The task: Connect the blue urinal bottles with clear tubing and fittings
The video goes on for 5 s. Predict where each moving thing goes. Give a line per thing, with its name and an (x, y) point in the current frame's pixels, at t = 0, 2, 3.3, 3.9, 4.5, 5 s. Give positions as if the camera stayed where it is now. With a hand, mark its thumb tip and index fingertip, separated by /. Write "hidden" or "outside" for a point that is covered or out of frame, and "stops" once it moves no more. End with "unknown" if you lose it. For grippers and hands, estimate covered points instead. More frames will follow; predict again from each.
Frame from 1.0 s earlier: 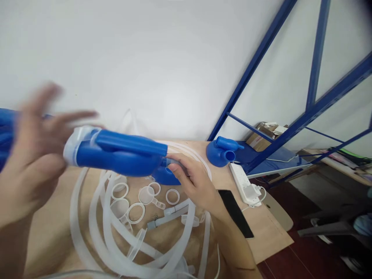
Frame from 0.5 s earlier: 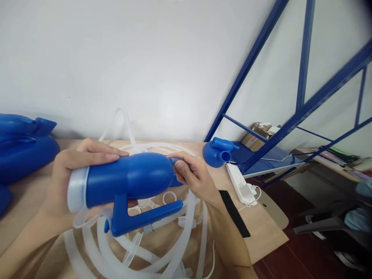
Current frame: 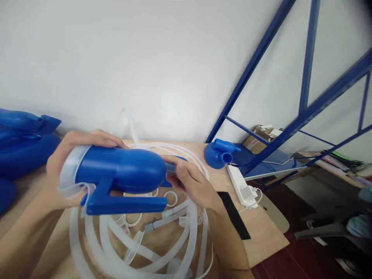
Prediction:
blue urinal receiver with hook handle: (116, 171) (127, 160) (111, 162) (115, 133) (165, 151) (159, 144)
clear tube with screw cap: (151, 274) (148, 266) (152, 267) (151, 265) (156, 261) (161, 262)
left hand: (113, 187)/(112, 145) (126, 174)/(115, 143) (97, 170)/(103, 135) (114, 141)/(96, 109) (152, 156)/(166, 155) (149, 151)/(150, 141)
right hand: (177, 160)/(158, 153) (173, 157)/(166, 145) (167, 167)/(164, 162) (179, 159)/(177, 149) (179, 168)/(178, 161) (180, 150)/(178, 141)

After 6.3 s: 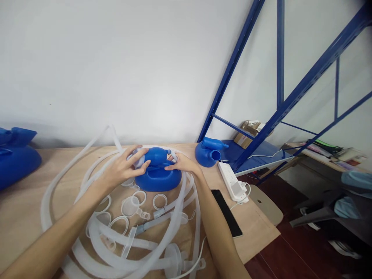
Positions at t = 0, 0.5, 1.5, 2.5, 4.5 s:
blue urinal receiver with hook handle: (155, 156) (167, 159) (167, 157) outside (108, 125)
blue urinal bottle: (158, 178) (158, 178) (158, 178) (82, 78) (97, 145)
clear tube with screw cap: (142, 270) (132, 269) (127, 275) (102, 187) (78, 188)
blue urinal receiver with hook handle: (214, 144) (214, 144) (214, 144) (214, 144) (206, 145)
left hand: (139, 163)/(149, 165) (154, 179)/(171, 171) (155, 178)/(157, 159) (68, 41)/(52, 48) (106, 137)/(96, 129)
right hand: (164, 169)/(167, 164) (169, 164)/(169, 160) (171, 164)/(173, 154) (181, 159)/(166, 146) (201, 153)/(214, 140)

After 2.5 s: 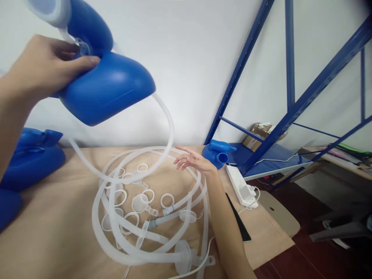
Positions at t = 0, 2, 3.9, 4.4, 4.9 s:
blue urinal receiver with hook handle: (83, 23) (122, 127) stops
blue urinal bottle: (106, 88) (112, 145) stops
clear tube with screw cap: (119, 181) (96, 183) (70, 181) stops
blue urinal bottle: (215, 158) (207, 161) (171, 171) (166, 175) (162, 175)
blue urinal receiver with hook handle: (221, 146) (212, 147) (174, 157) (170, 159) (167, 158)
small white gasket ring: (142, 167) (142, 167) (137, 169) (133, 165) (150, 157)
left hand: (97, 59)/(83, 65) (119, 138)/(111, 131) (139, 173)/(142, 166) (141, 163)/(137, 165) (151, 152)/(153, 153)
right hand: (188, 159)/(174, 147) (207, 154)/(221, 142) (177, 157)/(175, 150) (178, 169)/(174, 149) (171, 157)/(168, 150)

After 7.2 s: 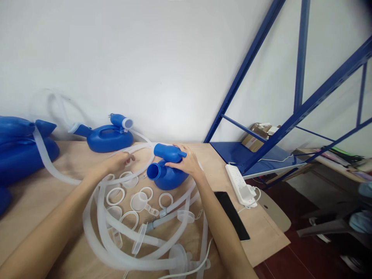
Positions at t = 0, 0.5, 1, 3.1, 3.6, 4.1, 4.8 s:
blue urinal receiver with hook handle: (169, 153) (171, 150) (170, 151) (170, 151) (169, 150) (169, 153) (177, 149)
small white gasket ring: (128, 161) (154, 162) (151, 162) (150, 165) stops
clear tube with screw cap: (113, 222) (113, 222) (113, 222) hidden (90, 214) (88, 186) (67, 220)
left hand: (126, 169)/(134, 162) (155, 167)/(158, 160) (153, 169)/(159, 162) unknown
right hand: (165, 164)/(171, 144) (165, 162)/(174, 143) (163, 162)/(171, 159) (163, 163)/(172, 162) (163, 163)/(169, 158) (165, 165)/(168, 158) (174, 159)/(178, 143)

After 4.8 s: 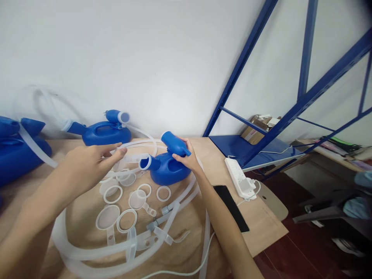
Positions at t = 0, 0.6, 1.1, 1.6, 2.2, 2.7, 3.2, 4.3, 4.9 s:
blue urinal receiver with hook handle: (175, 144) (183, 142) stops
clear tube with screw cap: (60, 221) (66, 191) (73, 182) (70, 188) stops
left hand: (128, 148)/(124, 150) (144, 156)/(150, 151) (155, 151)/(148, 152) (155, 155)/(155, 146) (157, 157)/(155, 150) (155, 154)/(149, 153) (160, 159)/(156, 149) (165, 158)/(162, 156) (161, 158)/(160, 158)
right hand: (172, 154)/(176, 137) (181, 149)/(182, 141) (180, 151)/(184, 139) stops

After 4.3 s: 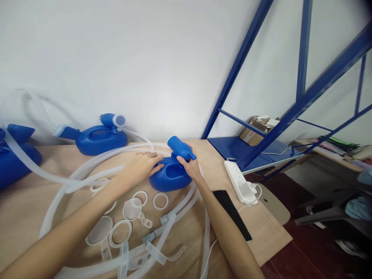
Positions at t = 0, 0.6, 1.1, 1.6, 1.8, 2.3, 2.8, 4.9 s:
blue urinal bottle: (170, 175) (168, 175) (165, 178) (162, 179) stops
blue urinal receiver with hook handle: (181, 149) (181, 149) (180, 147) (178, 144) (182, 141) (178, 142) (177, 145) (180, 143)
clear tube with screw cap: (57, 200) (55, 200) (44, 212) (48, 210) stops
large white gasket ring: (108, 206) (108, 206) (108, 206) (105, 204) (106, 205) (111, 202) (115, 203) (115, 203)
translucent lid with strap: hidden hidden (122, 187) (122, 187) (122, 187) (122, 187) (126, 186) (131, 184)
left hand: (161, 164)/(158, 162) (157, 164)/(156, 164) (140, 163)/(141, 158) (107, 204)/(113, 193) (105, 209)/(117, 194) (112, 199)/(122, 192) (113, 189)/(124, 188) (132, 192)/(141, 175)
right hand: (177, 155)/(183, 144) (177, 155)/(183, 143) (176, 154)/(181, 144) (174, 153)/(183, 137) (178, 150)/(189, 135) (179, 152)/(179, 139) (178, 151)/(175, 146) (183, 151)/(178, 144)

